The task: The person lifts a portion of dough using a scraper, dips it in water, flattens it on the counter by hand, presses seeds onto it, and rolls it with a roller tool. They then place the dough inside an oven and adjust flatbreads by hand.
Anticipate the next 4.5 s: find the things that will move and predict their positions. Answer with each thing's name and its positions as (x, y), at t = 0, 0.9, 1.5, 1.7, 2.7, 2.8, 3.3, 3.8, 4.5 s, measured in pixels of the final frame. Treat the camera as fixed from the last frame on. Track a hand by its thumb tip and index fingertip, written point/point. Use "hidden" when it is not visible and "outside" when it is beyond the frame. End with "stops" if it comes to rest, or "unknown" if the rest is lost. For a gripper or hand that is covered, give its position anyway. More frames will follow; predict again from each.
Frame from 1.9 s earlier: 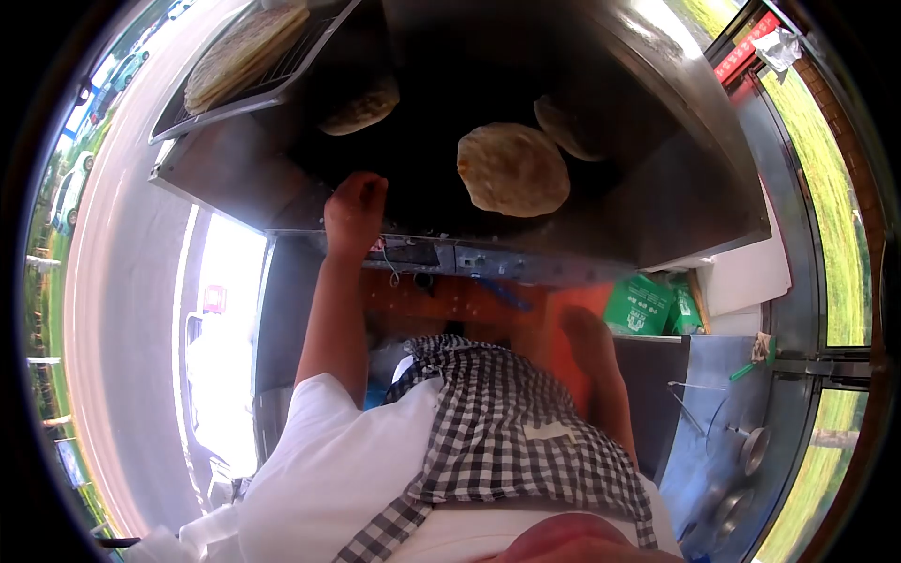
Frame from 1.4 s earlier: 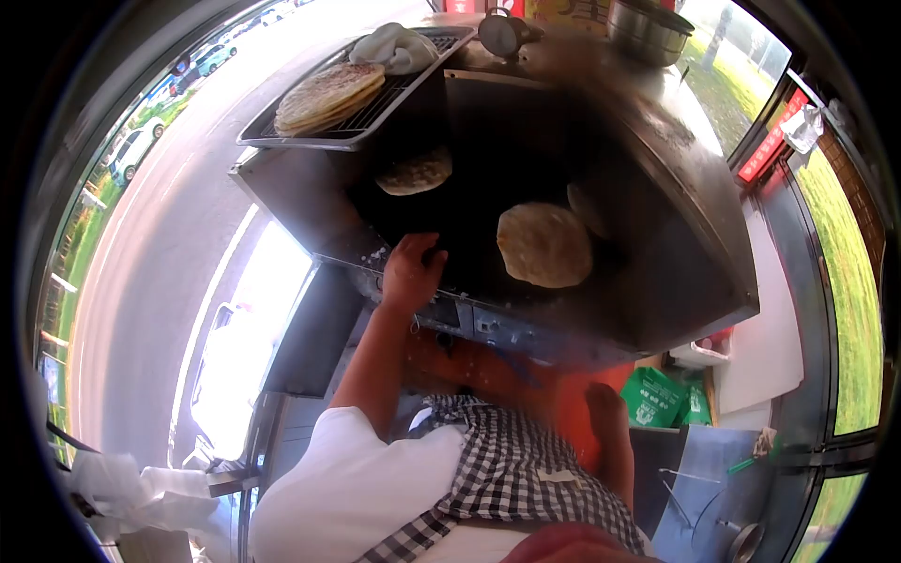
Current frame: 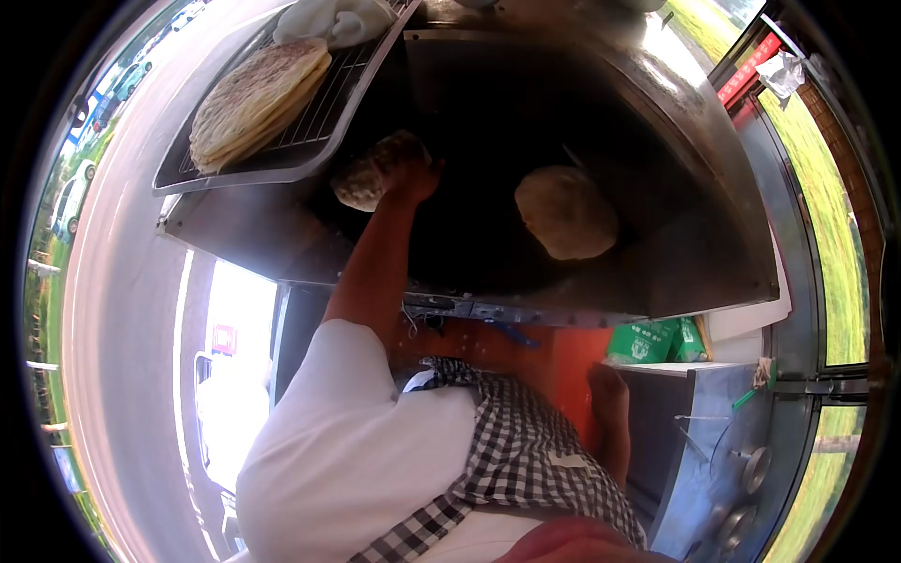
round flatbread: (377, 170) (470, 228) (512, 228) (521, 230) (577, 239) (584, 240) (595, 230) stops
round flatbread: hidden hidden hidden hidden (410, 158) (410, 158) (410, 158) (410, 158) (383, 172)
left hand: (441, 160)/(412, 139) (456, 223)/(457, 208) (530, 251)/(542, 224) (535, 250)/(547, 226) (510, 252)/(510, 246) (515, 251)/(515, 244) (525, 263)/(527, 252) (522, 278)/(525, 259) (440, 189)/(423, 169)

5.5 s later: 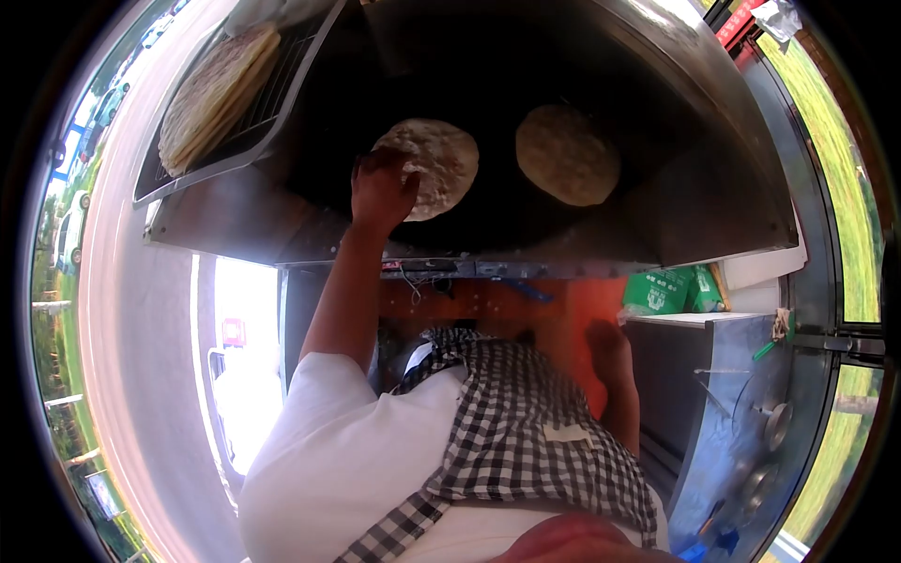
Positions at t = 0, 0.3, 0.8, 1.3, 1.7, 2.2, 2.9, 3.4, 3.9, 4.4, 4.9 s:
round flatbread: (428, 167) (449, 175) (500, 190) (503, 187) (501, 186) (559, 192) stops
left hand: (416, 174)/(409, 159) (437, 191)/(429, 168) (467, 186)/(464, 161) (477, 212)/(474, 190) (486, 220)/(481, 195) (489, 245)/(481, 215) (457, 283)/(448, 257) (479, 308)/(474, 280) (547, 357)/(548, 335) (529, 346)/(525, 322) (422, 221)/(403, 197)
right hand: (587, 333)/(591, 323) (588, 335)/(593, 325) (595, 344)/(600, 337) (596, 336)/(599, 330) (605, 336)/(608, 329) (632, 348)/(634, 341) (611, 390)/(617, 382) (626, 413)/(630, 406) (657, 431)/(659, 423) (648, 427)/(650, 419) (627, 392)/(630, 386)

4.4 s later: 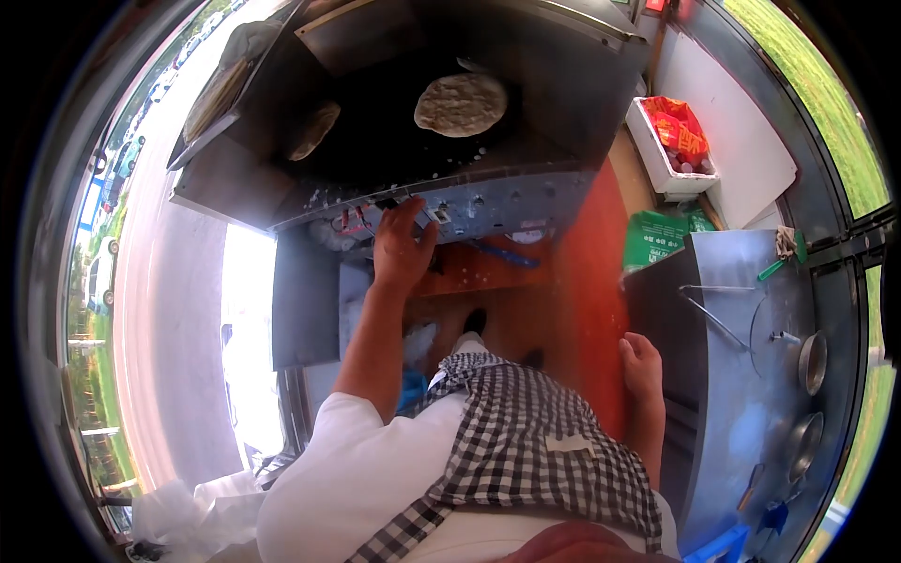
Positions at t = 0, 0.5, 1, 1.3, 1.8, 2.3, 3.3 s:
round flatbread: (315, 131) (315, 131) (324, 138) (331, 145) (418, 136) (432, 133) (438, 124)
left hand: (431, 224)/(420, 201) (350, 155)/(337, 143) (337, 119)/(326, 116) (341, 123)/(336, 123) (399, 138)/(403, 135) (417, 140)/(419, 129) (415, 144)/(416, 130)
right hand: (624, 341)/(627, 335) (582, 295)/(588, 292) (560, 295)/(568, 294) (553, 312)/(562, 312) (550, 305)/(559, 305) (562, 320)/(570, 320) (588, 322)/(595, 321)

